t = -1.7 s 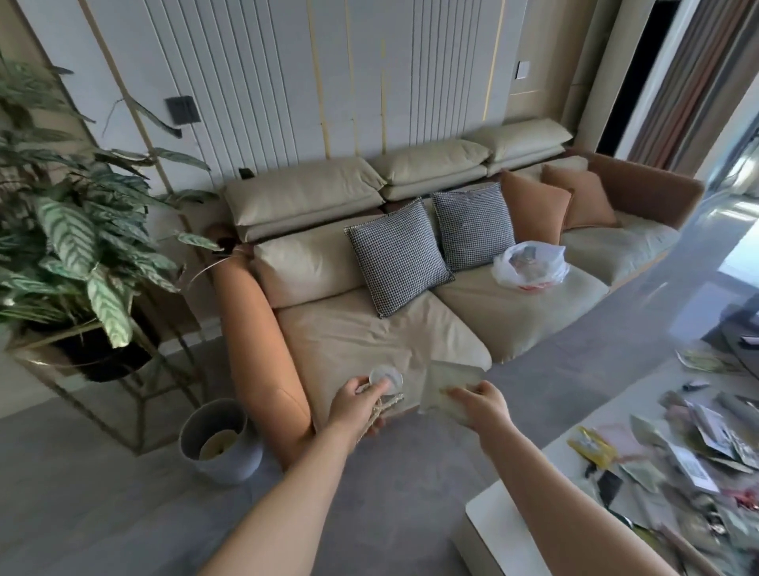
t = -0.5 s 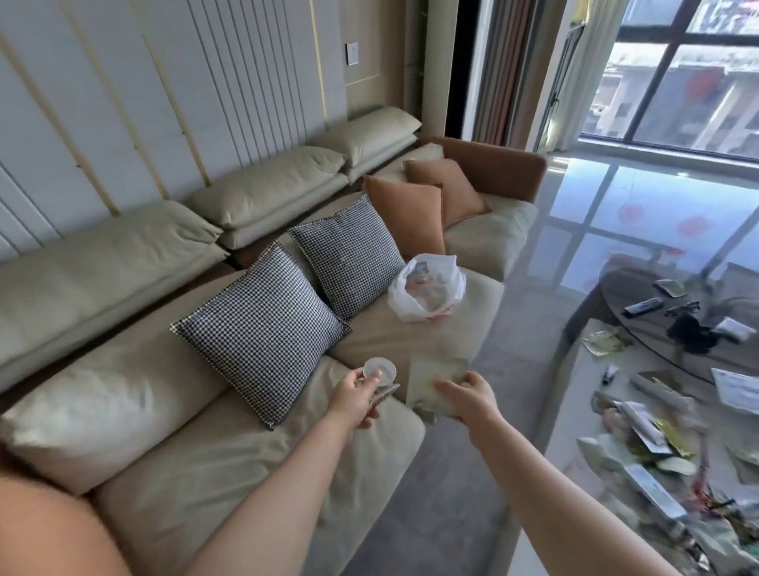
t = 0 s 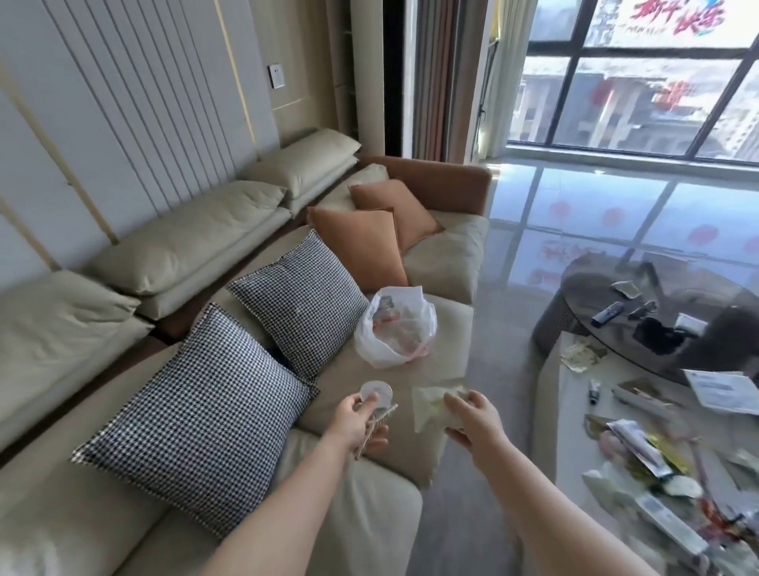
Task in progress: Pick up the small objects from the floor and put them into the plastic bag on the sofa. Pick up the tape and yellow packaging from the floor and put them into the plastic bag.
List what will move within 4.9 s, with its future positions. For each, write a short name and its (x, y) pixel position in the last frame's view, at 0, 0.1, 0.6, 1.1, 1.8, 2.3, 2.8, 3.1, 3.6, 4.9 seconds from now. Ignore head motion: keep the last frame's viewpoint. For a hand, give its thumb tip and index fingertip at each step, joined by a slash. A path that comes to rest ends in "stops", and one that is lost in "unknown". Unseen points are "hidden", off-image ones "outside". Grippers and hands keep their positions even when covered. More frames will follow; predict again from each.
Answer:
gold metal hair claw clip: (375, 424) (375, 411) (405, 333) (395, 306) (391, 319) (391, 326) (397, 315) (400, 308) (408, 292) hidden
small round clear container: (376, 394) (380, 384) (401, 320) (388, 296) (387, 314) hidden hidden hidden hidden hidden
pale green packet: (438, 409) (436, 398) (446, 329) (427, 299) (404, 309) (400, 323) (403, 328) (403, 328) (403, 328) hidden
left hand: (378, 393)/(376, 397) (382, 384)/(377, 387) (404, 317)/(397, 324) (390, 293)/(386, 302) (388, 309)/(380, 320) (388, 320)/(384, 327) (395, 304)/(388, 308) (412, 291)/(410, 294) (481, 295)/(478, 301) outside
right hand: (443, 396)/(447, 396) (444, 387)/(447, 386) (454, 314)/(455, 315) (433, 289)/(435, 288) (402, 296)/(409, 296) (414, 307)/(406, 306) (415, 299)/(410, 300) (427, 290)/(426, 293) (499, 302)/(498, 309) outside

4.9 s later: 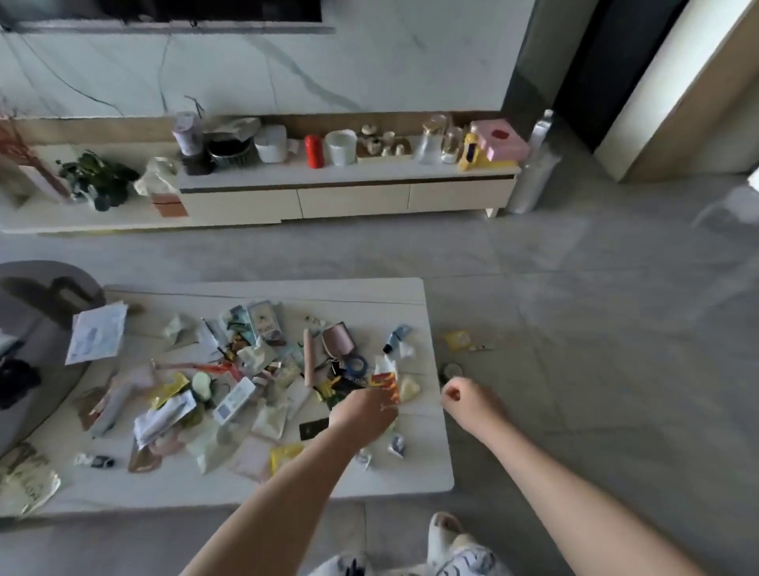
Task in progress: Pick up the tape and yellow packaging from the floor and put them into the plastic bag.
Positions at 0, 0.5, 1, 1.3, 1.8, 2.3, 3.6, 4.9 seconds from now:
small patterned tube: (480, 348) (480, 348) (480, 348) (480, 348) (480, 348) (480, 348) (468, 345) (463, 341)
left hand: (394, 406)/(393, 407) (485, 365)/(477, 365) (508, 333)/(501, 339) (507, 310)/(504, 318) (518, 301)/(519, 309) (496, 321)/(492, 327) (456, 367)/(435, 376) (464, 369)/(460, 386)
right hand: (443, 391)/(443, 395) (528, 356)/(529, 361) (556, 318)/(554, 320) (553, 294)/(550, 296) (535, 279)/(532, 281) (507, 302)/(505, 303) (470, 344)/(469, 343) (463, 348)/(461, 347)

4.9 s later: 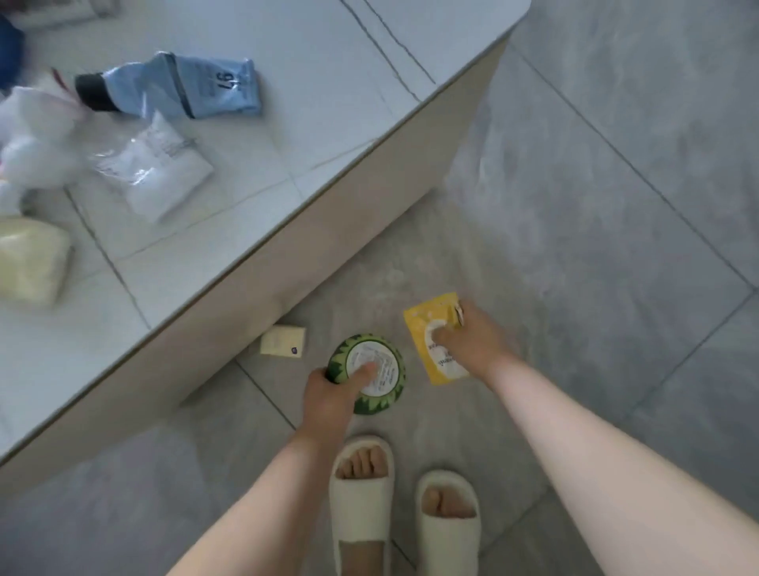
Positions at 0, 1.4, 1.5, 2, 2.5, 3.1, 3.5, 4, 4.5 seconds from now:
round green tin with white label: (366, 373) (235, 423) (238, 421) (227, 445) outside hidden hidden hidden hidden
yellow sachet: (439, 338) (296, 368) (295, 367) (294, 392) (153, 538) hidden hidden hidden hidden
small patterned tube: (457, 316) (289, 343) (289, 341) (294, 353) hidden hidden hidden hidden hidden
small cream tissue pack: (282, 342) (277, 334) (278, 332) (279, 356) (115, 440) hidden hidden hidden hidden
left hand: (380, 362)/(352, 371) (218, 424)/(216, 432) (220, 422)/(220, 430) (201, 451)/(208, 452) outside unknown
right hand: (437, 327)/(440, 320) (274, 351)/(294, 325) (272, 349)/(293, 321) (268, 379)/(287, 366) (43, 546)/(88, 507) unknown

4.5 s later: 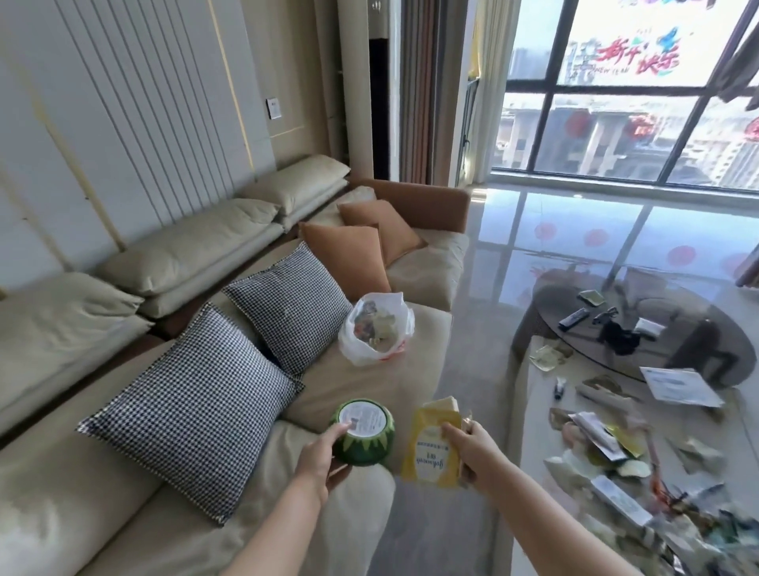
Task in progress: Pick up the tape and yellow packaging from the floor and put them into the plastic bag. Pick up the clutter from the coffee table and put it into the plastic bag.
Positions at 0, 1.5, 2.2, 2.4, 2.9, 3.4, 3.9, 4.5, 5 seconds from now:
round green tin with white label: (362, 431) (375, 317) (362, 338) (364, 328) stops
yellow sachet: (433, 448) (402, 301) (382, 322) stops
small patterned tube: (467, 425) (410, 283) (388, 314) (382, 322) (382, 322) hidden hidden hidden hidden
small cream tissue pack: (440, 406) (399, 296) (382, 317) stops
yellow sachet: (546, 537) (546, 537) (546, 537) (546, 537) (546, 537) (546, 537) (546, 537) (546, 537) (577, 527)
left hand: (352, 424)/(354, 431) (375, 300)/(368, 314) (369, 327)/(359, 331) (380, 317)/(372, 319) (430, 326)/(426, 330) (508, 381)/(503, 383) (570, 481)/(561, 481) (539, 519)/(537, 516) (547, 497)/(542, 485)
right hand: (442, 425)/(447, 432) (403, 280)/(407, 282) (387, 306)/(388, 301) (394, 307)/(397, 303) (439, 326)/(441, 328) (515, 390)/(518, 393) (589, 513)/(590, 517) (561, 534)/(576, 541) (591, 530)/(600, 536)

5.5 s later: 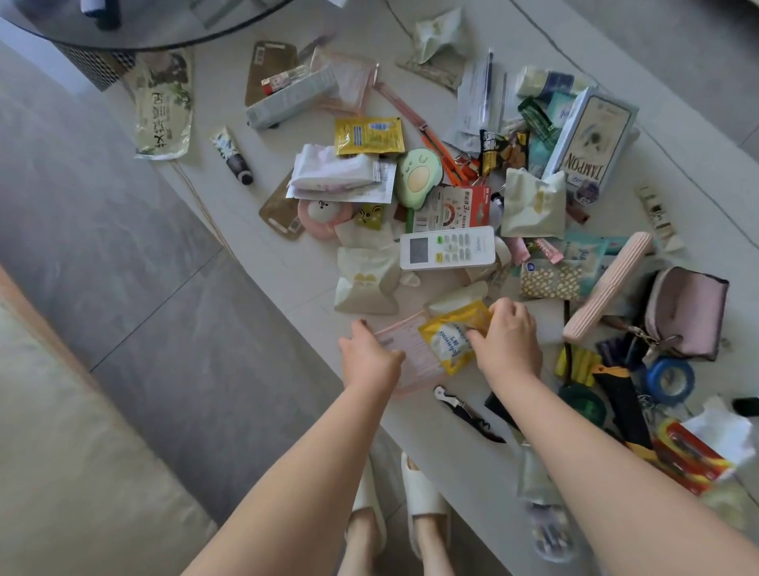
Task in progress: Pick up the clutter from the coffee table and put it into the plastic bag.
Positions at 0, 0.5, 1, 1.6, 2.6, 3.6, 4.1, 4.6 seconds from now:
flat translucent pink case: (407, 353) (405, 361) (215, 396) outside outside outside stops
yellow sachet: (454, 336) (461, 329) (304, 310) outside outside outside stops
pale green packet: (460, 298) (459, 301) (278, 233) outside outside outside stops
left hand: (402, 350)/(368, 325) (396, 343)/(371, 342) (134, 429)/(122, 416) outside outside outside outside outside
right hand: (470, 327)/(493, 314) (470, 327)/(477, 304) (296, 334)/(308, 253) outside outside outside outside outside

